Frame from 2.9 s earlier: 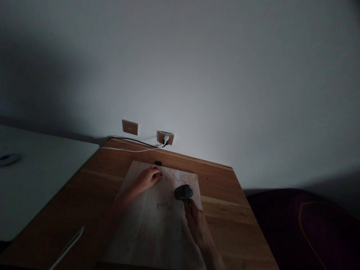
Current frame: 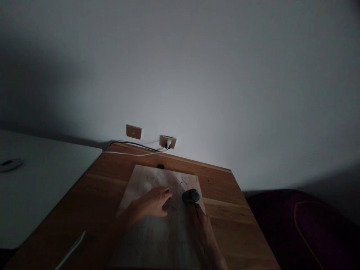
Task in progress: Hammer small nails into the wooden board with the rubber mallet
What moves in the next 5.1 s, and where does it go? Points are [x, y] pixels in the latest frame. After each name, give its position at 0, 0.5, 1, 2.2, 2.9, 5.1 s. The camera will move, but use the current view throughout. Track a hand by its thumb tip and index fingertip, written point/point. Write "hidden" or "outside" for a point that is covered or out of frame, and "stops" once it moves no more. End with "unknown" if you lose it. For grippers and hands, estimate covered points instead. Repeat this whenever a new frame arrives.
small metal nail: [168, 201] [160, 194] [157, 177] stops
left hand: [166, 209]/[170, 202] [157, 197]/[162, 198] [153, 180]/[159, 180] [155, 178]/[161, 178] [154, 177]/[159, 181] [158, 179]/[158, 180]

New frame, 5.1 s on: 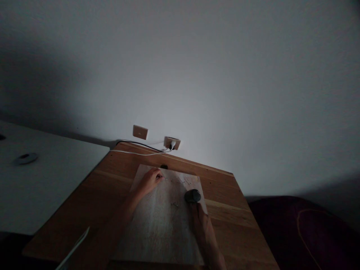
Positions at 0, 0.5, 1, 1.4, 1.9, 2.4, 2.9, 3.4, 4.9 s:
black rubber mallet: [192, 197] [192, 195] [190, 193] [165, 170] [166, 170] [171, 169] [167, 172] hidden [195, 196]
small metal nail: [174, 204] [174, 204] [174, 204] hidden hidden hidden hidden [174, 201] [158, 174]
left hand: [162, 178]/[162, 178] [163, 177]/[161, 179] [163, 178]/[163, 177] [162, 180]/[163, 169] [161, 177]/[161, 168] [161, 175]/[161, 176] [163, 178]/[163, 167] [169, 205]/[178, 202] [155, 176]/[161, 173]
right hand: [200, 219]/[191, 203] [198, 215]/[191, 204] [192, 204]/[189, 209] [165, 176]/[164, 184] [165, 175]/[163, 182] [170, 175]/[166, 180] [166, 178]/[165, 184] unknown

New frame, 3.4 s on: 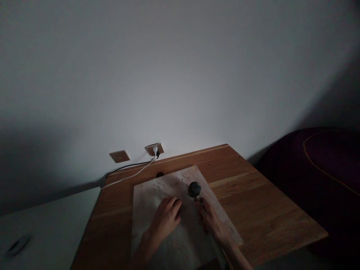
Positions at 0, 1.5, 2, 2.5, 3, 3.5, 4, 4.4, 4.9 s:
black rubber mallet: hidden [194, 190] [194, 190] [194, 190] [193, 191] [164, 183] [150, 184] [155, 178] [150, 184]
small metal nail: [179, 205] [154, 188] stops
left hand: [175, 212]/[182, 204] [153, 191]/[157, 185] [154, 190]/[155, 185] [154, 190]/[154, 184] [154, 189]/[154, 189] [155, 190]/[153, 184] [153, 192]/[150, 181] [154, 189]/[154, 188] [153, 190]/[150, 180]

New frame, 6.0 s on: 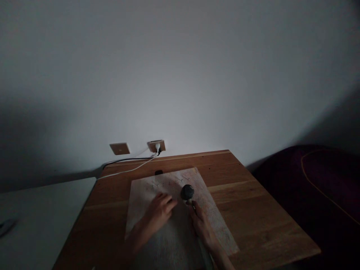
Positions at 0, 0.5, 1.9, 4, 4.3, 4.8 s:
black rubber mallet: [187, 193] hidden [184, 193] [141, 186] [186, 187] [197, 195]
small metal nail: [175, 205] [144, 187] [143, 190] hidden hidden [204, 175]
left hand: [169, 205]/[176, 207] [145, 187]/[147, 186] [145, 189]/[147, 187] unknown

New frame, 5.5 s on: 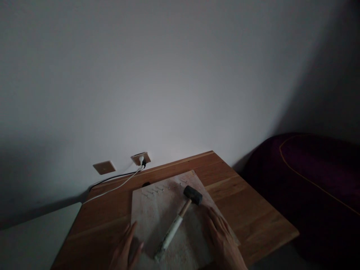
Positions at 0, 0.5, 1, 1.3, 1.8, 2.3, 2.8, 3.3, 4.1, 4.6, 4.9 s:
pale wooden board: [176, 219] [214, 203] [218, 200] stops
left hand: [138, 243]/[139, 224] [181, 220]/[178, 200] [143, 211]/[144, 206] [142, 212]/[146, 208] [143, 213]/[147, 211] [143, 214]/[147, 212] [144, 213]/[147, 213] [143, 214]/[147, 213] [144, 214]/[148, 213] stops
right hand: [208, 228]/[202, 212] [251, 234]/[246, 225] [148, 235]/[144, 229] [146, 229]/[138, 230] [146, 228]/[136, 227] [146, 227]/[137, 229] [145, 227]/[139, 228] [144, 228]/[139, 227] [146, 230]/[140, 232] [148, 229]/[144, 231] [148, 229]/[145, 231]

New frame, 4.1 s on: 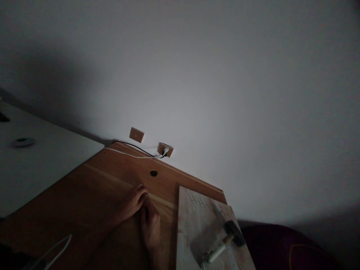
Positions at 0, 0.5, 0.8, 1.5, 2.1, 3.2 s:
right hand: [144, 208]/[138, 205] [145, 208]/[140, 207] [145, 209]/[140, 207] [145, 209]/[140, 209] [146, 209]/[141, 208] [192, 226]/[193, 220]

